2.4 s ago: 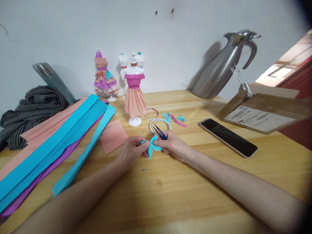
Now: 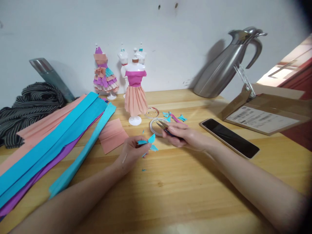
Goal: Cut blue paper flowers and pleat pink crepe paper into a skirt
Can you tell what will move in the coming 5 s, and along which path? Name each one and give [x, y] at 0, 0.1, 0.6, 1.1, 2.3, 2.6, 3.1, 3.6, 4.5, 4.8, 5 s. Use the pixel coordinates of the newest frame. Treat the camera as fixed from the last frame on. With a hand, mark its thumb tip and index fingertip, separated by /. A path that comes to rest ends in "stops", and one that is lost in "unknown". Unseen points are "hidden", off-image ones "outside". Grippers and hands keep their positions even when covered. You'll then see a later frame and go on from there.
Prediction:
blue paper bow-shaped flower: [149, 143] [149, 143] [150, 143] [150, 144] [145, 135] [145, 137] [145, 137] [145, 138] stops
blue-handled thread snips: [168, 131] [172, 134] [168, 139] [168, 139] [174, 129] [168, 129] stops
left hand: [153, 145]/[148, 150] [152, 145]/[148, 149] [154, 147]/[150, 150] [153, 146]/[151, 150] [140, 136]/[145, 139] [143, 136]/[145, 140] [144, 137]/[146, 141] [144, 138]/[146, 141] [141, 138]/[145, 141] [141, 141]/[146, 144] [140, 140]/[145, 144]
right hand: [166, 127]/[164, 137] [171, 127]/[169, 142] [168, 132]/[172, 150] [167, 132]/[171, 150] [173, 129]/[177, 138] [170, 128]/[171, 142] [168, 128]/[169, 142] [168, 127]/[171, 142] [167, 127]/[171, 141] [168, 129]/[172, 143] [167, 130]/[172, 144]

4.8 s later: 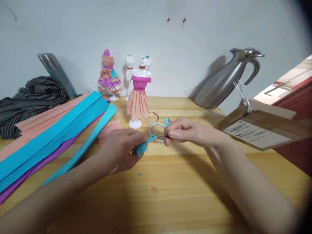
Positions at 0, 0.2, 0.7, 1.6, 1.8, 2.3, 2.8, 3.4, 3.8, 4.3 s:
blue-handled thread snips: [166, 135] [166, 136] [167, 136] [165, 140] [164, 141] [178, 115] [164, 129] [161, 127] stops
left hand: [141, 144]/[145, 147] [140, 143]/[145, 147] [140, 143]/[145, 147] [138, 139]/[143, 141] [137, 139]/[143, 141] [138, 141]/[144, 144] [145, 146]/[148, 152] [150, 146]/[147, 150] [147, 140]/[146, 147] [146, 141]/[146, 147]
right hand: [169, 135]/[171, 149] [168, 136]/[171, 150] [167, 137]/[172, 149] [167, 142]/[170, 150] [165, 144]/[170, 151] [170, 131]/[166, 125] [151, 138]/[162, 143] [149, 135]/[158, 141] stops

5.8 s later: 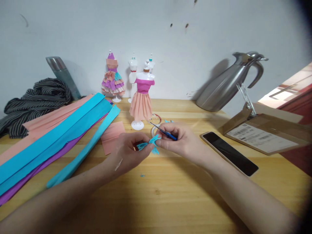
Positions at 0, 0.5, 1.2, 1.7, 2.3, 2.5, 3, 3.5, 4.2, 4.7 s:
blue-handled thread snips: [164, 131] [169, 136] [166, 130] [164, 131] [171, 121] [164, 129] [166, 125] [170, 139] stops
right hand: [153, 142]/[163, 145] [175, 134]/[177, 149] [155, 143]/[159, 141] [153, 145]/[162, 144] [161, 128]/[161, 136] [153, 142]/[162, 142] [166, 130]/[167, 140] [175, 138]/[172, 153] [177, 137]/[174, 153] [174, 137]/[174, 152]

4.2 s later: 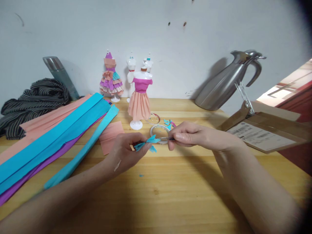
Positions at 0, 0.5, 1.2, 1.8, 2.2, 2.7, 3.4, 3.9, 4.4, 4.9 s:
blue paper bow-shaped flower: [148, 143] [147, 143] [147, 143] [149, 146] [148, 139] [148, 135] [146, 138] [146, 136] [142, 136] [142, 137]
blue-handled thread snips: [168, 138] [167, 139] [167, 139] [163, 131] [161, 127] [159, 122] [160, 126] stops
left hand: [150, 143]/[149, 149] [150, 143]/[149, 149] [151, 143]/[149, 149] [153, 148]/[147, 154] [153, 144]/[149, 127] [150, 138]/[149, 131] [147, 143]/[148, 145] [151, 141]/[146, 126] [144, 136]/[144, 139] [143, 137]/[144, 139]

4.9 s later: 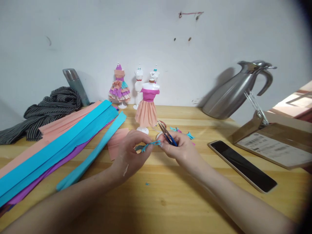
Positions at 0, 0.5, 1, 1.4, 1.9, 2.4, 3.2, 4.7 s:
blue-handled thread snips: [167, 134] [168, 134] [170, 134] [167, 144] [169, 144] [166, 144] [166, 133] [169, 130]
left hand: [151, 144]/[153, 146] [151, 144]/[153, 146] [154, 142]/[150, 144] [154, 140]/[150, 143] [154, 143]/[150, 145] [156, 144]/[152, 148] stops
right hand: [157, 144]/[160, 146] [159, 143]/[159, 144] [170, 134]/[166, 148] [167, 137]/[165, 156] [166, 134]/[164, 155] [164, 135]/[163, 154] [160, 139]/[165, 145] [169, 132]/[166, 144]

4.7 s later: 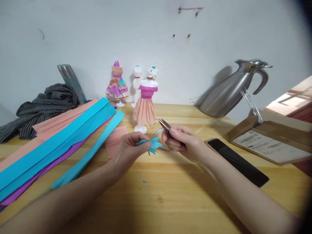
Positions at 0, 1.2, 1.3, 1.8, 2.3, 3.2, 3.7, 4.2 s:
blue-handled thread snips: [167, 128] [167, 127] [165, 128] [167, 130] [165, 134] [166, 129] [166, 134] [174, 137]
left hand: [154, 144]/[150, 146] [157, 148]/[152, 149] [158, 148]/[152, 149] [158, 148]/[152, 150] stops
right hand: [167, 130]/[164, 142] [161, 132]/[164, 141] [160, 136]/[161, 142] [159, 139]/[162, 143] [156, 142]/[160, 146] [164, 131]/[163, 143] [159, 140]/[162, 147] [159, 145]/[176, 149]

